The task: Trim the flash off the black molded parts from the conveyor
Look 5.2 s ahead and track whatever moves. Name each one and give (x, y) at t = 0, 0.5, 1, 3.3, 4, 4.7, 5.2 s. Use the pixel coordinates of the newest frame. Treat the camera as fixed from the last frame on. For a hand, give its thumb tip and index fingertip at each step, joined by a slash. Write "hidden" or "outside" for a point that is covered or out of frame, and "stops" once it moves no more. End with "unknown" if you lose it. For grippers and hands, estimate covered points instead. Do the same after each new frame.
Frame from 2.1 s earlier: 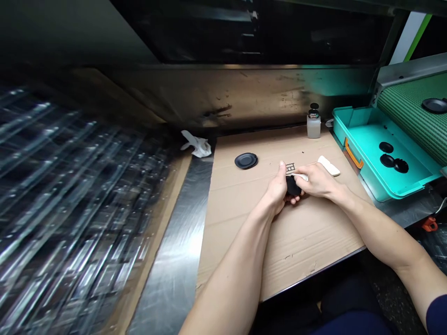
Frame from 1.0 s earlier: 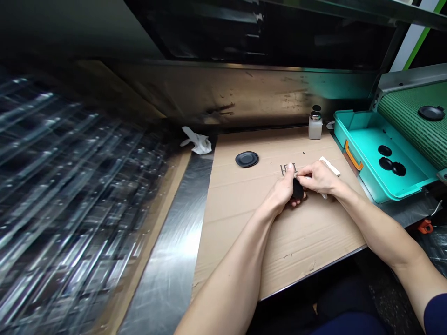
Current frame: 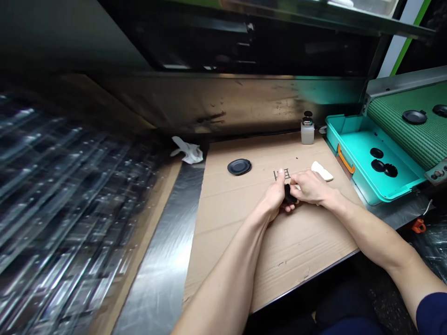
black oval molded part: (289, 195) (272, 183) (272, 182) hidden (241, 218) stops
black oval molded part: (414, 116) (414, 116) (414, 116) (405, 126) (284, 177) (279, 179) (282, 177)
cream half-round sponge: (322, 170) (317, 163) (284, 178) hidden (292, 169) (284, 176) (295, 163)
white cloth-wrapped trimming blade: (298, 185) (322, 192) stops
left hand: (282, 168)/(298, 189) (258, 170)/(287, 176) (260, 167)/(281, 174) (389, 124)/(376, 126) (274, 174)/(285, 166) (275, 172)/(288, 165) (271, 171)/(282, 167)
right hand: (294, 186)/(293, 189) (307, 166)/(313, 166) (280, 188)/(277, 185) unknown

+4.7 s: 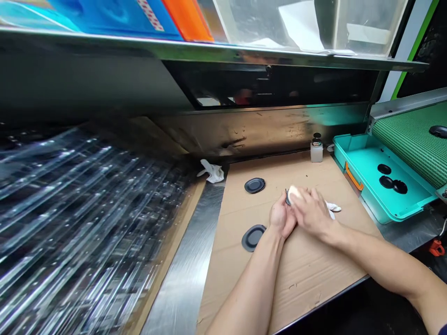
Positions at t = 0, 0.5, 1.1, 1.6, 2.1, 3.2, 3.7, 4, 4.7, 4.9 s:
black oval molded part: (291, 197) (294, 195) (294, 193) (297, 195) (305, 199) (287, 200) (300, 207) (301, 205) (293, 195) (293, 194)
cream half-round sponge: (295, 194) (305, 181) (297, 201) (303, 183) (313, 180) (338, 183) (338, 183) (338, 183) (331, 182) (321, 179)
white cloth-wrapped trimming blade: (332, 208) (332, 208) (332, 208) (332, 208) (332, 208) (302, 196) (302, 196) (310, 198) (326, 208) (326, 208)
left hand: (286, 189)/(298, 183) (283, 188)/(293, 185) (287, 188)/(300, 187) (288, 190)/(298, 188) (294, 189)/(307, 191) (278, 191)/(297, 192) (292, 185)/(305, 200) (291, 187)/(308, 200) (309, 199)/(285, 178) (309, 198)/(284, 177)
right hand: (295, 197)/(291, 188) (301, 190)/(300, 177) (294, 197)/(293, 195) (298, 192)/(297, 187) (310, 182)/(310, 177) (303, 191)/(302, 196) (301, 196)/(302, 201) (304, 197)/(306, 201) (328, 184)/(329, 176) (318, 181)/(320, 175)

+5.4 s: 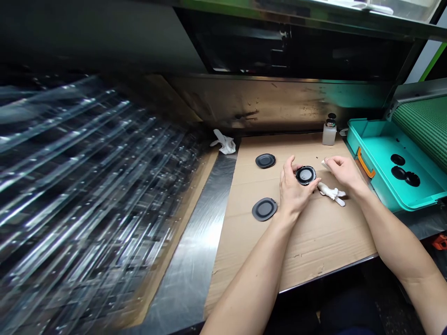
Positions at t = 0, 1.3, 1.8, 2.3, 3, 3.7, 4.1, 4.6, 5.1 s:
black oval molded part: (305, 175) (271, 204) hidden hidden (254, 206) stops
black oval molded part: outside outside outside (419, 131) (303, 173) (306, 171) (307, 171) (308, 171) (309, 174)
cream half-round sponge: (326, 164) (337, 169) (337, 170) (329, 170) (314, 170) (312, 161) (328, 156) (314, 176) (321, 168)
left hand: (318, 180)/(297, 157) (279, 204)/(265, 199) (376, 145)/(365, 133) (420, 135)/(410, 127) (300, 158)/(311, 166) (299, 166)/(309, 163) (299, 165)/(310, 162) (302, 165)/(313, 164) (301, 167)/(311, 167)
right hand: (326, 159)/(327, 168) (326, 170)/(326, 168) (321, 171)/(323, 169) (323, 174)/(322, 168) (304, 182)/(301, 169) (308, 174)/(305, 165) (320, 165)/(322, 152) (311, 175)/(306, 173) (313, 170)/(311, 168)

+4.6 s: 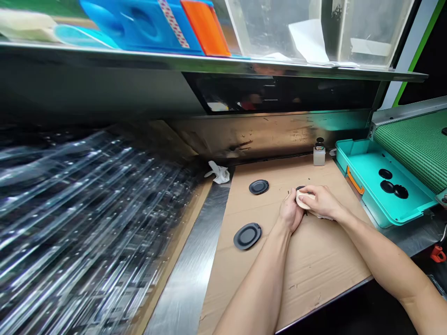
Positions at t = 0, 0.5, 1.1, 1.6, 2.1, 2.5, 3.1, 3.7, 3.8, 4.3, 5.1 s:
black oval molded part: (300, 193) (301, 196) (300, 199) (291, 194) (294, 197) (298, 199) (308, 206) (306, 206) (307, 205) (309, 208) (295, 197)
cream half-round sponge: (303, 200) (310, 191) (302, 190) (321, 189) (323, 188) (325, 188) (327, 187) (327, 187) (327, 187) (327, 187) (319, 184)
white cloth-wrapped trimming blade: (321, 215) (321, 215) (321, 215) (321, 215) (313, 188) (313, 194) hidden hidden hidden hidden (333, 219)
left hand: (294, 188)/(305, 185) (293, 189)/(303, 188) (295, 189)/(304, 188) (282, 186)/(292, 183) (285, 188)/(303, 189) (289, 187)/(307, 192) (303, 188)/(312, 205) (300, 189)/(309, 204) (301, 188)/(311, 205) (302, 189)/(314, 203) (286, 189)/(304, 190)
right hand: (303, 197)/(298, 195) (305, 191)/(303, 189) (301, 190)/(303, 188) (312, 192)/(318, 191) (312, 188)/(307, 188) (308, 192)/(307, 198) (310, 197)/(312, 202) (307, 197)/(309, 201) (309, 197)/(311, 201) (312, 198)/(313, 203) (318, 188)/(319, 181)

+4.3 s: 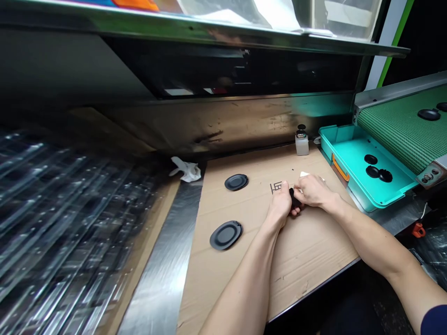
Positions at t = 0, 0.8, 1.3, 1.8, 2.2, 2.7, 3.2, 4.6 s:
black oval molded part: (295, 199) (278, 188) (279, 189) (281, 186) (285, 186) (283, 186) (292, 186) (236, 182)
cream half-round sponge: (307, 175) (302, 173) (281, 185) (291, 186) (292, 176) (293, 171) (306, 173) (311, 173)
left hand: (285, 180)/(300, 193) (269, 182)/(288, 180) (274, 180)/(286, 175) (273, 181)/(283, 175) (275, 181)/(284, 175) (273, 182)/(283, 175) (306, 190)/(281, 167) (237, 179)/(231, 178)
right hand: (297, 188)/(299, 194) (303, 178)/(304, 170) (282, 193)/(284, 184) (290, 194)/(288, 181) (290, 183)/(289, 179) (294, 178)/(295, 174) (305, 175)/(308, 169) (304, 177)/(307, 174)

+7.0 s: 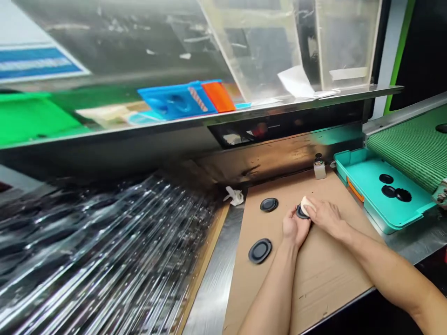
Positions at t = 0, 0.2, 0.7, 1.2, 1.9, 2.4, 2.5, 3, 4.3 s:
black oval molded part: (302, 211) (299, 213) (296, 212) (299, 211) (304, 208) (302, 208) (301, 210) (293, 207) (308, 215)
cream half-round sponge: (306, 205) (301, 209) (300, 205) (300, 207) (312, 208) (307, 197) (320, 191) (335, 192) (335, 192)
white cloth-wrapped trimming blade: (337, 224) (337, 224) (337, 224) (337, 224) (337, 224) (337, 224) (337, 224) (320, 208) (311, 207)
left hand: (297, 204)/(305, 196) (295, 203)/(306, 196) (294, 202)/(304, 195) (296, 203)/(303, 197) (297, 203)/(306, 198) (295, 205)/(304, 197) (292, 205)/(302, 197) (283, 203)/(301, 198) (303, 198)/(314, 212)
right hand: (307, 203)/(308, 195) (301, 209)/(305, 198) (302, 205)/(306, 194) (305, 204)/(308, 198) (311, 207)/(309, 205) (310, 200)/(311, 196) (319, 191)/(320, 188) (321, 208)/(324, 209) (310, 205)/(310, 208)

